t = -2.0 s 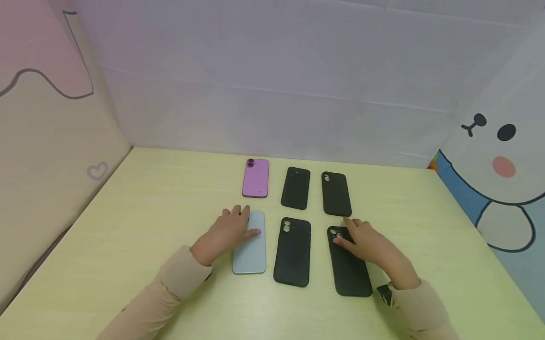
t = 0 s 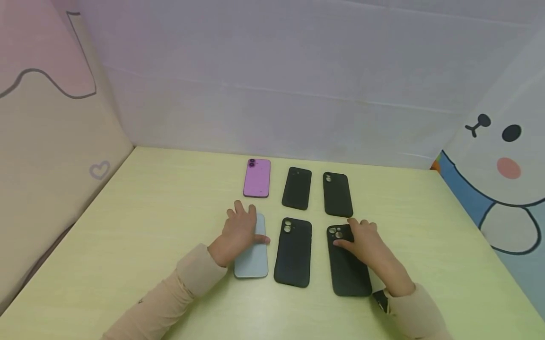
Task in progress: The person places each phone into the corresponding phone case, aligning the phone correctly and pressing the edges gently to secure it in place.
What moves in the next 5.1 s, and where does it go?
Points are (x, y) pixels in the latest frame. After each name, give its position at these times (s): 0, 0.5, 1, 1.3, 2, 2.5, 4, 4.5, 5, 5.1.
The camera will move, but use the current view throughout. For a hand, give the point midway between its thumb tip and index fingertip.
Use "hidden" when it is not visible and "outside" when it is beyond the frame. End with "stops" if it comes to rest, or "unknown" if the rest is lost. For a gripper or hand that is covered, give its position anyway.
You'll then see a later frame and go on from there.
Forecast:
light blue phone: (252, 246) (252, 247) (253, 248) (253, 247) (252, 246) (251, 246) (262, 225) (265, 221) (271, 219) (271, 218)
black phone case: (349, 261) (350, 259) (352, 257) (351, 256) (348, 253) (346, 249) (328, 227) (320, 223) (311, 222) (310, 222)
left hand: (259, 229) (257, 229) (250, 223) (245, 228) (244, 225) (244, 222) (253, 206) (256, 203) (261, 201) (262, 201)
right hand: (342, 232) (343, 230) (349, 229) (350, 231) (348, 225) (349, 221) (340, 204) (333, 201) (324, 201) (322, 201)

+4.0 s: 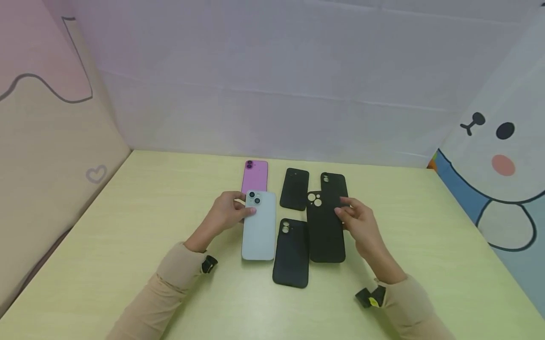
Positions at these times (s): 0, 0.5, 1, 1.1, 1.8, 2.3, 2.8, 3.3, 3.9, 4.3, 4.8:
light blue phone: (260, 226) (263, 222) (268, 219) stops
black phone case: (325, 227) (317, 223) (308, 222) (307, 222) (302, 219) (295, 219) (291, 218) stops
left hand: (251, 207) (254, 205) (259, 203) (260, 202) (264, 201) (267, 201) (269, 200) stops
right hand: (337, 204) (329, 201) (321, 201) (319, 201) (313, 199) (308, 200) (305, 200) (304, 199) stops

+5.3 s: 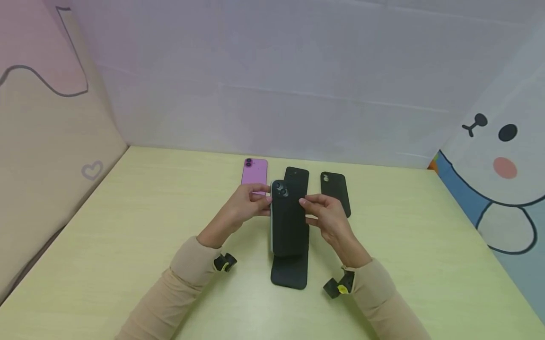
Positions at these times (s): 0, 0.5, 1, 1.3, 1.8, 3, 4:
light blue phone: (272, 218) (288, 219) (286, 221) (287, 222) (287, 222) (281, 224) (278, 221)
black phone case: (289, 218) (288, 219) (286, 221) (287, 222) (287, 222) (281, 224) (278, 221)

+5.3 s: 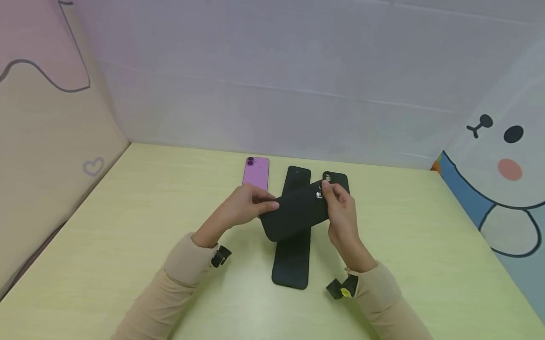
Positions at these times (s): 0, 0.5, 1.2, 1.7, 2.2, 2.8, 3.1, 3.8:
light blue phone: (296, 211) (296, 209) (294, 204) (289, 200) (290, 192) stops
black phone case: (296, 211) (296, 209) (294, 204) (289, 200) (290, 192) stops
left hand: (277, 206) (277, 202) (271, 194) (266, 188) (262, 177) stops
right hand: (320, 186) (321, 187) (318, 183) (315, 185) (316, 175) stops

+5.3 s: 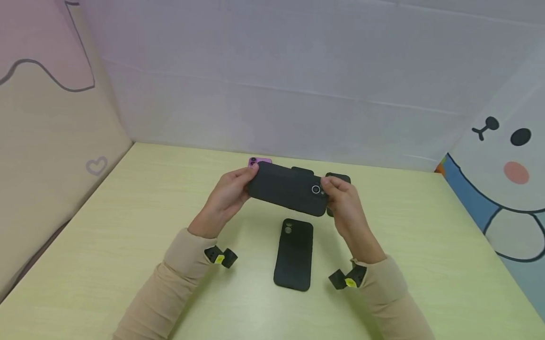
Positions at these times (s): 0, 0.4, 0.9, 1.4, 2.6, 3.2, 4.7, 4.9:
light blue phone: (288, 189) (290, 182) (280, 186) (276, 191) (290, 174) (297, 190) (285, 201) (285, 202)
black phone case: (288, 189) (290, 182) (280, 186) (276, 191) (290, 174) (297, 190) (285, 201) (285, 202)
left hand: (259, 169) (260, 170) (250, 165) (250, 164) (281, 192) (279, 203) (272, 205) (275, 206)
right hand: (319, 182) (321, 180) (306, 194) (297, 203) (304, 190) (316, 182) (309, 191) (309, 192)

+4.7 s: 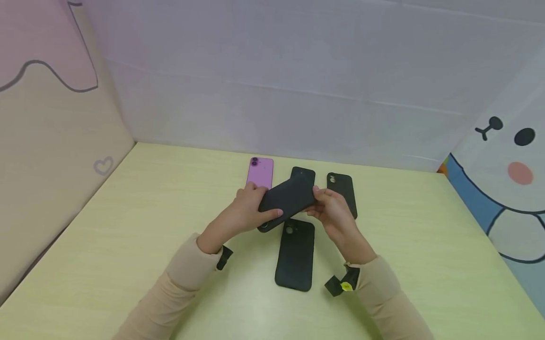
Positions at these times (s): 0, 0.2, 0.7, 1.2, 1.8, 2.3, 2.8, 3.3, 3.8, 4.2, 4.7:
black phone case: (286, 201) (286, 202) (282, 207) (275, 213) (267, 214) (256, 220) (253, 224) stops
left hand: (273, 205) (276, 206) (275, 214) (269, 222) (260, 225) (250, 233) (247, 237) (246, 238) (246, 239) (245, 238) (247, 233)
right hand: (310, 191) (310, 192) (305, 197) (296, 203) (295, 201) (303, 196) (303, 190) (303, 188) (299, 183) stops

